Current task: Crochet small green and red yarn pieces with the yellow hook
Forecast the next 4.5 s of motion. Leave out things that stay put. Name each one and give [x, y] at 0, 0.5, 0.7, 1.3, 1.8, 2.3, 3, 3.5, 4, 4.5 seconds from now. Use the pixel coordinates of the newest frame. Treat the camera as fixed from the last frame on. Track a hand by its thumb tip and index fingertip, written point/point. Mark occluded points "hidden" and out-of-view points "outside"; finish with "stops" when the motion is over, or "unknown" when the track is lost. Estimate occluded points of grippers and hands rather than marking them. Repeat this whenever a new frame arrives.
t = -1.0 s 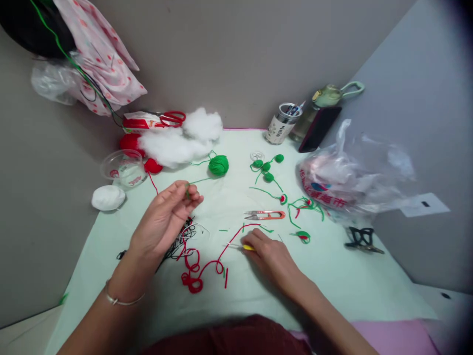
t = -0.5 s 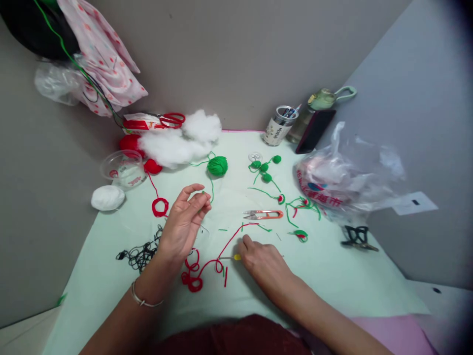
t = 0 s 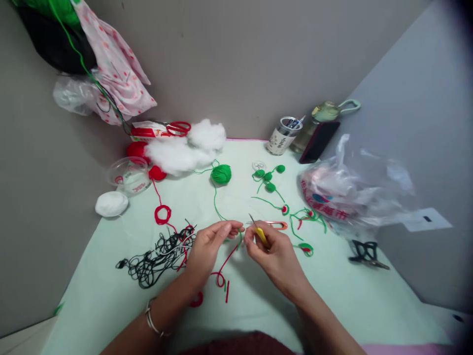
yellow-handled crochet hook: [261, 235] [274, 234] [284, 236] [273, 276] [274, 254] [286, 243] [278, 231] [290, 235] [283, 233] [245, 245]
green yarn strand with small crochet piece: [241, 234] [232, 232] [231, 231] [241, 241] [243, 240] [245, 240] [248, 241] [230, 227] [231, 232] [233, 237]
left hand: [233, 223]/[240, 227] [233, 228]/[233, 230] [234, 228]/[231, 231] [244, 241]/[238, 239] [238, 243]/[242, 247] [241, 245]/[242, 247] [199, 215]/[208, 207] [231, 217]/[232, 218] [228, 232]/[229, 236] [234, 224]/[232, 225]
right hand: [247, 237]/[250, 247] [270, 216]/[253, 229] [287, 222]/[261, 236] [250, 247]/[238, 241] [249, 242]/[246, 241] [261, 239]/[252, 239] [267, 236]/[260, 239] [277, 239]/[270, 244] [270, 237]/[261, 236] [231, 252]/[228, 258]

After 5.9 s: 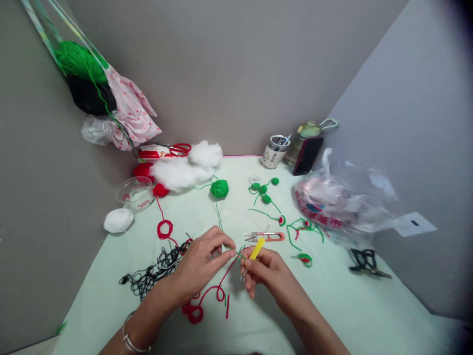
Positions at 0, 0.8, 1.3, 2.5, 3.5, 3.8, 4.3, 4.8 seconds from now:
yellow-handled crochet hook: [256, 249] [270, 253] [255, 253] [284, 248] [269, 303] [285, 290] [286, 252] [284, 266]
green yarn strand with small crochet piece: [239, 251] [254, 253] [244, 252] [245, 242] [249, 252] [247, 252] [244, 248] [248, 251]
left hand: [232, 250]/[236, 251] [224, 241]/[229, 228] [220, 214]/[236, 217] [248, 238]/[243, 218] [251, 257]/[247, 227] [252, 252]/[250, 228] [250, 247]/[246, 226] [251, 253]/[243, 226]
right hand: [240, 259]/[241, 265] [260, 267]/[261, 277] [245, 265]/[246, 274] [256, 242]/[251, 240] [258, 274]/[247, 260] [256, 260]/[247, 253] [263, 249]/[255, 244] [256, 254]/[246, 247]

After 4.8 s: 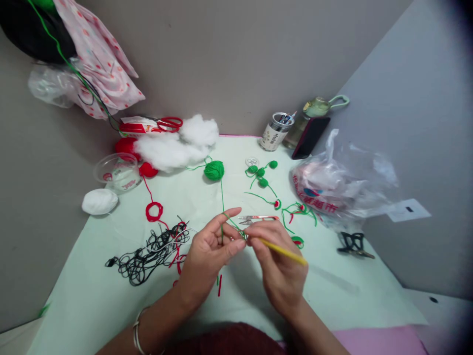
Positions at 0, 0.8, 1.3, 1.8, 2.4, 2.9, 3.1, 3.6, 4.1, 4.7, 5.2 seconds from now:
yellow-handled crochet hook: [284, 252] [292, 227] [286, 224] [284, 270] [295, 236] [290, 234] [289, 230] [289, 226] [283, 232] [288, 256] [283, 251]
green yarn strand with small crochet piece: [244, 237] [236, 233] [239, 236] [239, 238] [237, 231] [236, 234] [237, 234] [235, 235] [240, 237] [237, 235] [241, 238]
left hand: [247, 239]/[239, 210] [237, 230]/[242, 217] [241, 233]/[245, 219] [242, 235]/[241, 222] [240, 233]/[243, 221] [242, 237]/[243, 215] [243, 237]/[239, 211] [234, 235]/[239, 224] [243, 240]/[244, 224] [240, 238]/[242, 223] [246, 241]/[245, 220]
right hand: [253, 239]/[242, 233] [273, 224]/[265, 227] [265, 226]/[254, 228] [252, 244]/[239, 237] [265, 232]/[256, 229] [265, 230]/[257, 230] [267, 229]/[258, 229] [271, 226]/[264, 230] [257, 231]/[248, 231] [256, 244]/[244, 240] [252, 239]/[243, 240]

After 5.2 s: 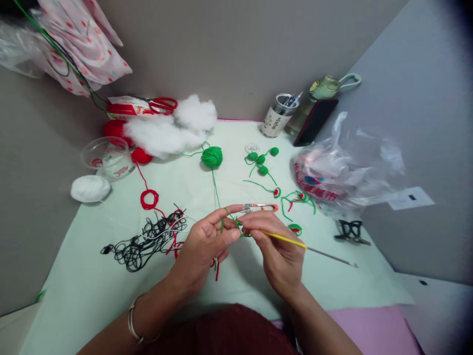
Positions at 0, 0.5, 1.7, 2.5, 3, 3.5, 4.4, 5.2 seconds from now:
yellow-handled crochet hook: [285, 239] [283, 239] [293, 225] [291, 214] [285, 222] [288, 220] [284, 236] [254, 274]
left hand: [245, 229]/[244, 207] [241, 225]/[246, 213] [236, 221]/[236, 209] [236, 224]/[242, 215] [238, 223]/[242, 212] [234, 223]/[235, 210] [239, 224]/[242, 208] [240, 225]/[242, 208]
right hand: [251, 227]/[242, 228] [252, 227]/[243, 221] [264, 221]/[252, 222] [272, 214]/[262, 217] [258, 221]/[250, 220] [261, 221]/[250, 222] [255, 226]/[245, 220] [243, 240]/[228, 237]

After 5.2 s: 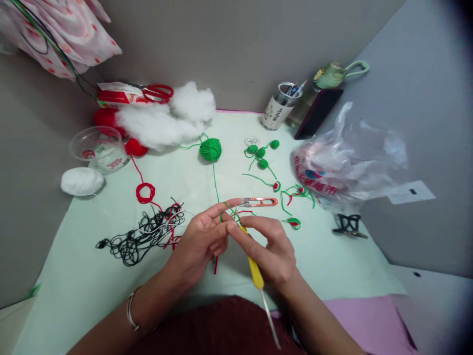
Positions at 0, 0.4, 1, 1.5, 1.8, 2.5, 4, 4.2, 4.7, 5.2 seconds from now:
yellow-handled crochet hook: [254, 269] [260, 256] [288, 211] [296, 236] [259, 263] [296, 234] [255, 268] [299, 231] [286, 237] [296, 214]
left hand: [241, 219]/[243, 202] [244, 220]/[237, 195] [242, 223]/[242, 206] [237, 217]/[240, 203] [243, 221]/[241, 196] [242, 222]/[240, 199] [242, 219]/[241, 199] [239, 216]/[241, 204] [244, 223]/[248, 203] [235, 222]/[238, 213]
right hand: [243, 235]/[228, 232] [241, 225]/[228, 218] [262, 213]/[249, 215] [260, 224]/[249, 220] [244, 227]/[230, 222] [258, 226]/[244, 222] [240, 236]/[225, 236] [262, 222]/[250, 218] [252, 224]/[241, 218] [276, 214]/[265, 216]

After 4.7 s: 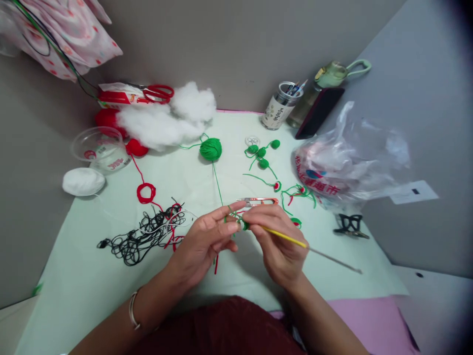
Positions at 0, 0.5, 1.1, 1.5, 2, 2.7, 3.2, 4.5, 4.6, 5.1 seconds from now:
yellow-handled crochet hook: [285, 237] [295, 214] [296, 212] [291, 213] [289, 251] [298, 213] [296, 236] [294, 211] [299, 224] [287, 234]
left hand: [244, 223]/[248, 203] [234, 222]/[238, 213] [236, 224]/[241, 212] [243, 226]/[247, 206] [239, 218]/[245, 202] [234, 220]/[241, 209] [241, 222]/[242, 203] [242, 223]/[247, 208] [241, 222]/[244, 204] [244, 221]/[240, 197]
right hand: [252, 224]/[241, 218] [275, 214]/[265, 216] [277, 212]/[268, 216] [264, 216]/[253, 218] [254, 228]/[243, 222] [278, 213]/[265, 214] [258, 229]/[245, 225] [273, 215]/[258, 216] [265, 223]/[251, 221] [254, 224]/[241, 220]

